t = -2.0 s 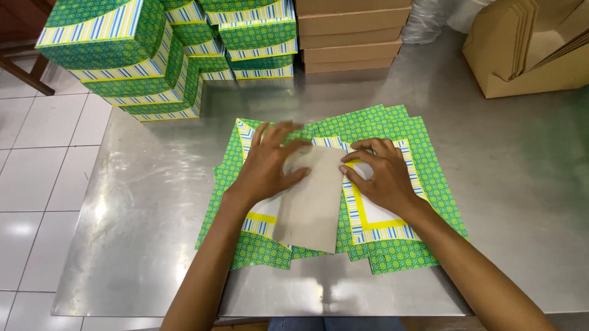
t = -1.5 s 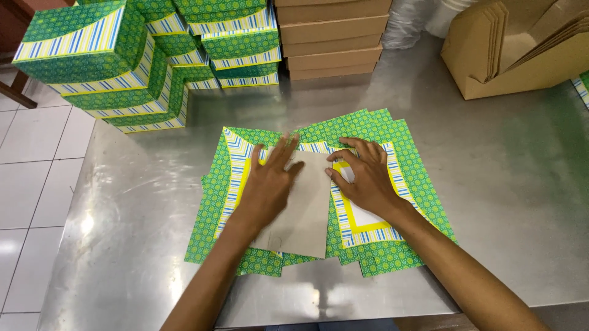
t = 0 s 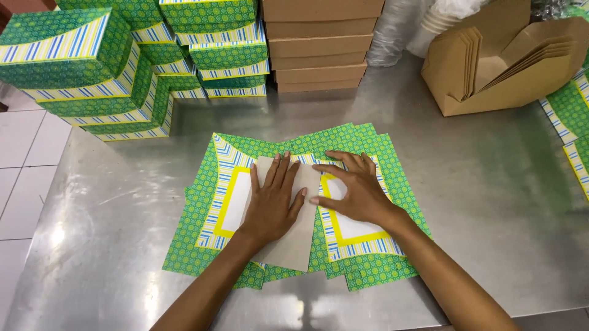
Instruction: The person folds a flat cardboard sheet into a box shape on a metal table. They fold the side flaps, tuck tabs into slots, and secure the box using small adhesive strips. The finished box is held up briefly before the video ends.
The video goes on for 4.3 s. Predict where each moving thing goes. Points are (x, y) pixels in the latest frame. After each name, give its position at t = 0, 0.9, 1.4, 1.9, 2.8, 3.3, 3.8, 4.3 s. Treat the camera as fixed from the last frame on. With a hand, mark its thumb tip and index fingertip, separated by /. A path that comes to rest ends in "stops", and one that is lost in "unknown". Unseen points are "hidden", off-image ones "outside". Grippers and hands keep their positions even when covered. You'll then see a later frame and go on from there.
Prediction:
right hand: (316, 202)/(314, 169) (310, 221)/(303, 185) (303, 246)/(302, 186) (317, 183)/(313, 177) (296, 250)/(302, 181) (318, 184)/(313, 174) (306, 235)/(303, 175) (312, 209)/(315, 164)

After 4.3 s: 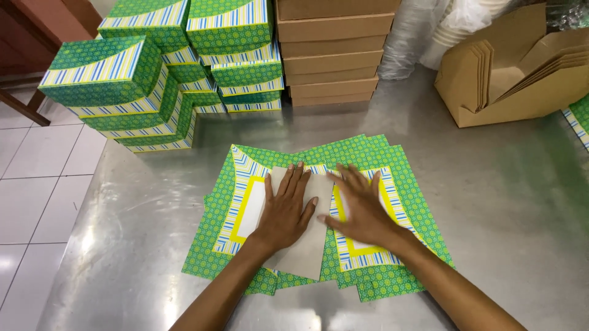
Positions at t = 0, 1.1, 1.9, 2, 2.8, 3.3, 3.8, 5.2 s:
green patterned cardboard box blank with gray inside: (298, 222) (293, 222) (296, 223) (294, 216) (278, 184) (307, 172) (307, 178) (290, 186)
left hand: (316, 200)/(311, 175) (288, 199)/(274, 185) (283, 189)/(274, 166) (283, 179)/(284, 167) (254, 174)/(256, 158) (247, 149)/(258, 149) (237, 163)/(213, 134) unknown
right hand: (323, 219)/(326, 175) (333, 195)/(336, 172) (327, 211)/(331, 173) (329, 206)/(332, 173) (366, 198)/(331, 168) (364, 172)/(362, 148) (365, 168)/(371, 153) (376, 193)/(358, 178)

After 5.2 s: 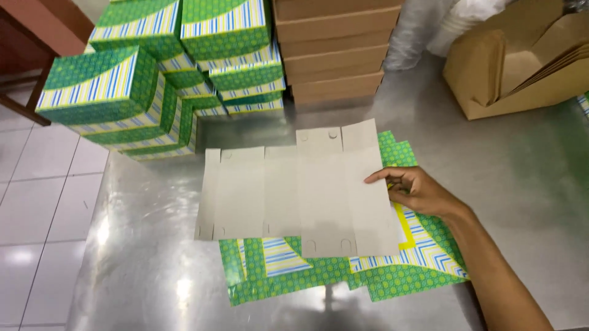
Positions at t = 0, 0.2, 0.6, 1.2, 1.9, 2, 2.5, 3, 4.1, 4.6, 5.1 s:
green patterned cardboard box blank with gray inside: (299, 190) (298, 188) (300, 190) (291, 186) (279, 186) (279, 189) (283, 195) (285, 201) (275, 202) stops
right hand: (387, 195)/(368, 180) (388, 193)/(372, 176) (381, 213)/(370, 193) (365, 203)/(365, 154) (347, 216)/(338, 215) (346, 216)/(339, 216) (351, 212)/(346, 215) (352, 210)/(348, 216) (347, 211)/(341, 207) (345, 221)/(347, 205) (347, 228)/(346, 221)

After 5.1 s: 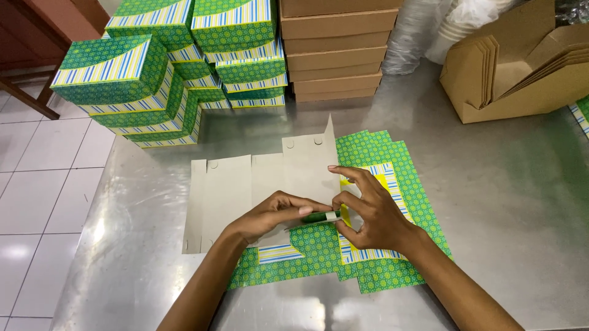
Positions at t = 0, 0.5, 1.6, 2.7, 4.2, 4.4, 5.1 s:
green patterned cardboard box blank with gray inside: (271, 190) (270, 190) (269, 186) (292, 163) (297, 168) (307, 168) (312, 175)
left hand: (310, 207)/(331, 208) (304, 198)/(328, 209) (309, 205)/(327, 185) (282, 198)/(293, 181) (302, 199)/(307, 194) (308, 203)/(312, 199) (312, 210)/(315, 209)
right hand: (336, 218)/(335, 211) (331, 225)/(332, 215) (332, 204)/(331, 203) (360, 171)/(363, 175) (327, 209)/(326, 207) (326, 209)/(325, 209) (318, 216)/(318, 222)

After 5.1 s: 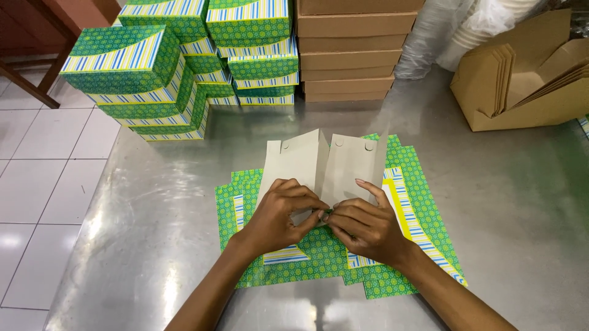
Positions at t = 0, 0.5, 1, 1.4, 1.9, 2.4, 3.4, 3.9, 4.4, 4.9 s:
left hand: (322, 212)/(326, 211) (318, 207)/(324, 205) (320, 211)/(325, 209) (319, 212)/(325, 210) (323, 214)/(327, 210) (329, 222)/(330, 210) (323, 223)/(329, 224) (318, 217)/(325, 218) (290, 195)/(297, 200) (267, 169)/(283, 166)
right hand: (328, 219)/(328, 224) (332, 219)/(331, 223) (331, 218)/(329, 222) (328, 216)/(329, 222) (331, 215)/(333, 218) (333, 216)/(334, 209) (331, 223)/(330, 212) (329, 219)/(329, 220) (375, 182)/(368, 187) (359, 223)/(345, 220)

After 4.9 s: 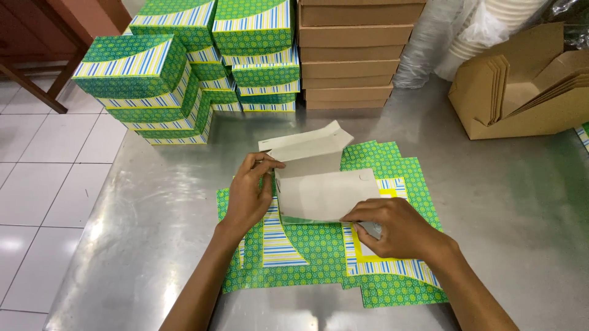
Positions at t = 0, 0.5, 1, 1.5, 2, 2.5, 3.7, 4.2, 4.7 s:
green patterned cardboard box blank with gray inside: (318, 179) (330, 193) (337, 190) (352, 192) (347, 183) (342, 168) (349, 175) stops
left hand: (268, 174)/(284, 170) (294, 177)/(291, 165) (290, 182)/(296, 163) (320, 208)/(316, 167) (316, 199)/(316, 193) (311, 190)/(304, 183) (324, 207)/(327, 200) (323, 210)/(329, 209) (321, 210)/(329, 208)
right hand: (357, 227)/(343, 224) (326, 235)/(312, 219) (334, 254)/(308, 216) (337, 226)/(329, 221) (338, 216)/(345, 183) (338, 217)/(328, 217) (334, 215)/(331, 221) (334, 219)/(332, 230) (333, 221)/(327, 231)

